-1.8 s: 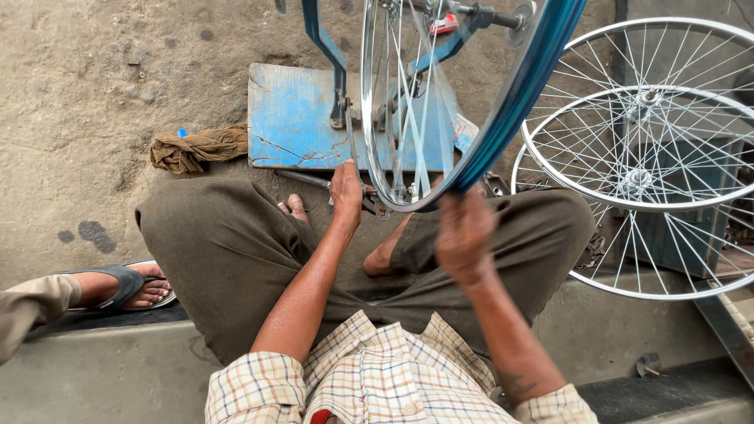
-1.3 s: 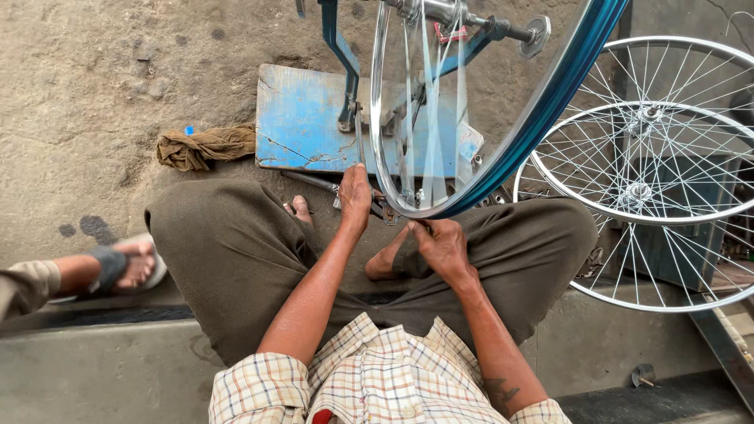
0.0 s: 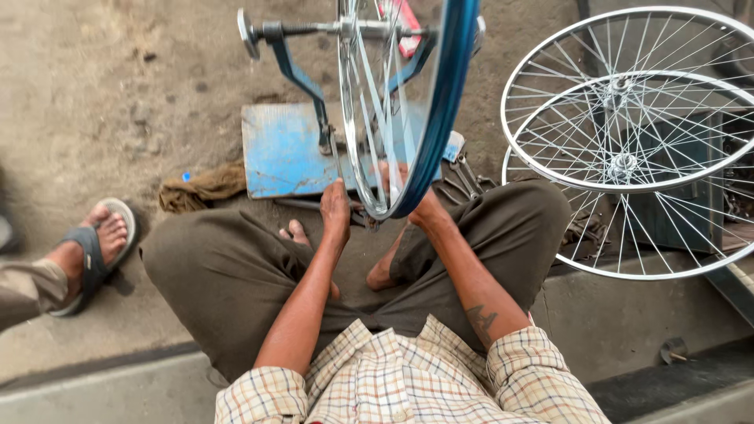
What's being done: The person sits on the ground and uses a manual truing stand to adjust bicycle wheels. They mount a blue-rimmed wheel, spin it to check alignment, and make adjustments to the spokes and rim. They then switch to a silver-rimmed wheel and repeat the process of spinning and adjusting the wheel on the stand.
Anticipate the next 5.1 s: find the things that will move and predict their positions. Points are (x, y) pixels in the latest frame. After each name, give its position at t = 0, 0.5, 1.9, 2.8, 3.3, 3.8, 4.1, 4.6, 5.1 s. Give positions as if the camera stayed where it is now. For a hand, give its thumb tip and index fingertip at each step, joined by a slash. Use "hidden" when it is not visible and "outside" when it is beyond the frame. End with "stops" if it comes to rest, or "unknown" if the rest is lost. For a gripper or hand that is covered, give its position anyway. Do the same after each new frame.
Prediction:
blue-rimmed bicycle wheel: (403, 65) (397, 52) (411, 74) (421, 79) (439, 72) stops
round metal spoke wrench: hidden hidden hidden hidden (413, 198) (416, 183) (396, 182) (394, 181) (388, 197)
left hand: (337, 180)/(349, 188) (337, 181)/(345, 192) (338, 183)/(345, 192) (349, 147)/(333, 138) (383, 136)/(367, 129) (404, 162)/(387, 154) (409, 161)/(399, 171) (378, 137)/(392, 158) (391, 168)/(398, 173)
right hand: (388, 170)/(376, 169) (375, 171)/(381, 179) (445, 142)/(436, 136) (388, 232)/(389, 221) (420, 202)/(417, 187) (418, 189)/(415, 176) (410, 176)/(407, 164) (410, 175)/(411, 159) (397, 200)/(397, 186)

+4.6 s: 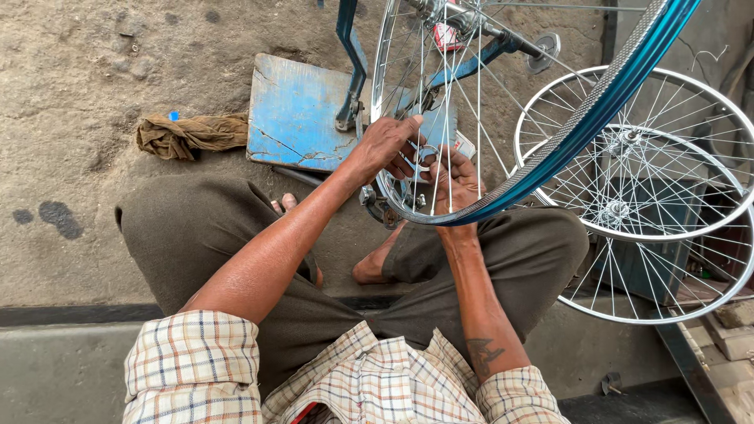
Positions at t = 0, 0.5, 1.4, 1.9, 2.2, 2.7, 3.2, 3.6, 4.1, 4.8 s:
blue-rimmed bicycle wheel: (495, 59) (489, 60) (451, 34) (441, 55) (440, 59) (469, 49) (475, 27) (472, 26) (460, 45) (450, 56)
round metal spoke wrench: (417, 168) (404, 184) hidden hidden hidden hidden hidden hidden hidden hidden
left hand: (414, 118)/(418, 144) (416, 154)/(419, 161) (402, 176)/(392, 176) (399, 174)/(398, 163) (402, 174)/(399, 171) (403, 176)/(402, 166) (402, 185)/(400, 176) (404, 185)/(406, 179) (406, 207)/(424, 186) (409, 205)/(413, 198)
right hand: (436, 166)/(440, 150) (418, 189)/(418, 174) (410, 186)/(408, 179) (414, 191)/(408, 181) (414, 190)/(408, 179) (414, 182)/(401, 184) (409, 192)/(399, 192) (417, 191)/(409, 196) (413, 209)/(413, 206) (413, 194)/(413, 174)

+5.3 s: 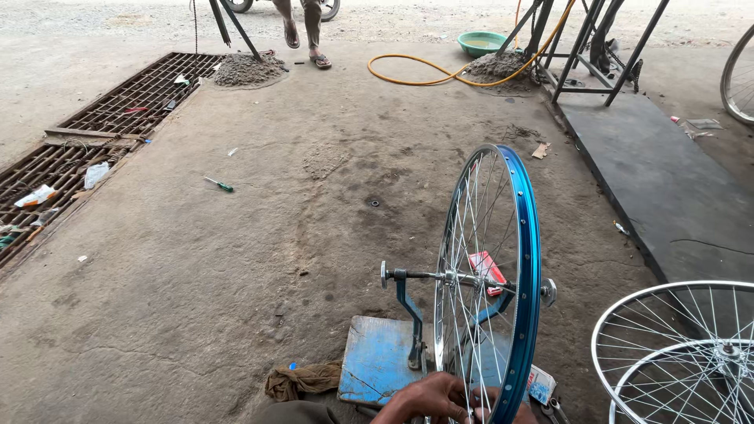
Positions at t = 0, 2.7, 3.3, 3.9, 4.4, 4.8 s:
blue-rimmed bicycle wheel: (485, 280) (495, 285) (486, 268) (490, 271) (478, 264) (483, 269)
left hand: (463, 418)/(466, 405) (478, 385)/(465, 371) (473, 365)/(454, 348) (471, 362)/(453, 344) (464, 348)/(451, 336) (473, 345)/(460, 338)

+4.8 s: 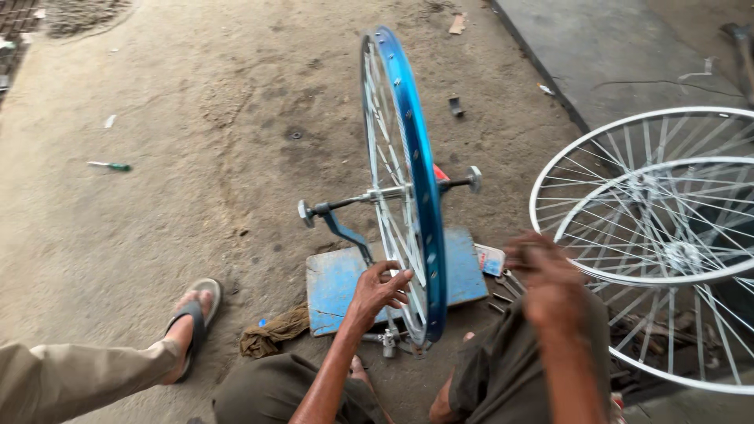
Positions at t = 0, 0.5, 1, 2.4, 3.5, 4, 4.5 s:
blue-rimmed bicycle wheel: (403, 191) (422, 203) (425, 202) (429, 194) (418, 201) (406, 200) (413, 203)
left hand: (408, 271)/(399, 265) (383, 220)/(383, 211) (391, 208)/(382, 200) (392, 212)/(381, 196) stops
right hand: (541, 251)/(533, 239) (518, 221)/(516, 218) (505, 183)/(503, 179) (474, 184)/(474, 176) (482, 175)/(487, 180) (464, 183)/(470, 161) (484, 162)/(479, 186)

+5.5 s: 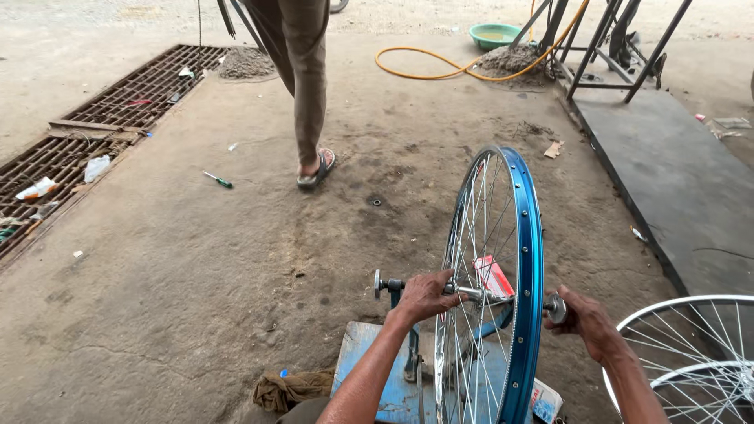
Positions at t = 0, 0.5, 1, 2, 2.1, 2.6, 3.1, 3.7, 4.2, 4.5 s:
truing stand screw with silver knob: (556, 309) (558, 309) (584, 325) stops
truing stand screw with silver knob: (378, 284) (378, 284) (378, 284) (382, 284) (375, 285) (384, 293) (388, 287) (389, 287) (396, 283) (397, 283)
left hand: (468, 300)/(450, 275) (469, 301)/(451, 274) (465, 301)/(450, 276) (435, 286)/(426, 274) (417, 276)/(407, 274) (395, 264)/(391, 280) (394, 254)/(396, 280) (397, 268)/(398, 281) (389, 264)/(388, 283) (406, 275)/(404, 275)
right hand: (565, 292)/(551, 300) (564, 290)/(549, 294) (576, 268)/(577, 263) (516, 302)/(519, 263) (508, 301)/(516, 257) (503, 274)/(503, 252) (500, 257)/(494, 248) (517, 254)/(499, 252) (510, 265)/(503, 255) (506, 266)/(502, 258)

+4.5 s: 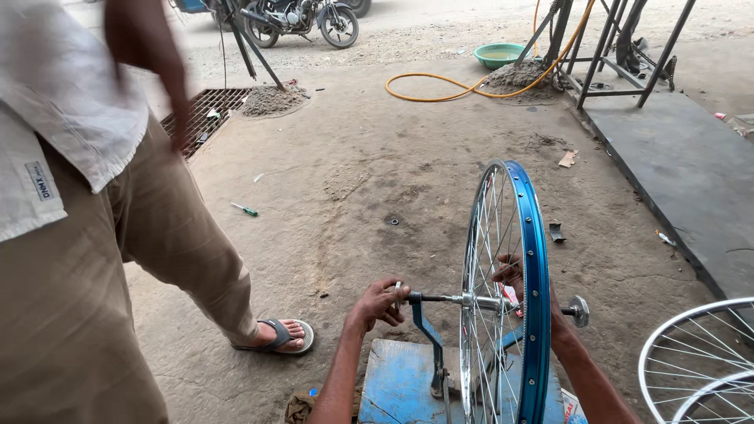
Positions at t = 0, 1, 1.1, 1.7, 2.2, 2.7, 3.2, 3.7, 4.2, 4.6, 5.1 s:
blue-rimmed bicycle wheel: (504, 303) (503, 304) (502, 304) (503, 304) (503, 304) (502, 301) (515, 289) (473, 313) (503, 286) (505, 278) (500, 260)
left hand: (408, 286)/(407, 287) (393, 272)/(397, 291) (397, 276)/(396, 285) (396, 283)/(396, 284) (396, 277)/(396, 284) (393, 272)/(393, 289) (237, 267)/(211, 234) (192, 303)/(108, 236) (366, 183)/(412, 151) (409, 269)/(399, 265) (402, 274)/(403, 274)
right hand: (505, 270)/(501, 263) (504, 269)/(499, 260) (503, 270)/(498, 261) (503, 272)/(499, 260) (503, 271)/(497, 261) (503, 270)/(499, 260) (538, 258)/(515, 253) (497, 274)/(475, 264) (511, 261)/(502, 253) (509, 260)/(503, 250) (501, 246)/(496, 246)

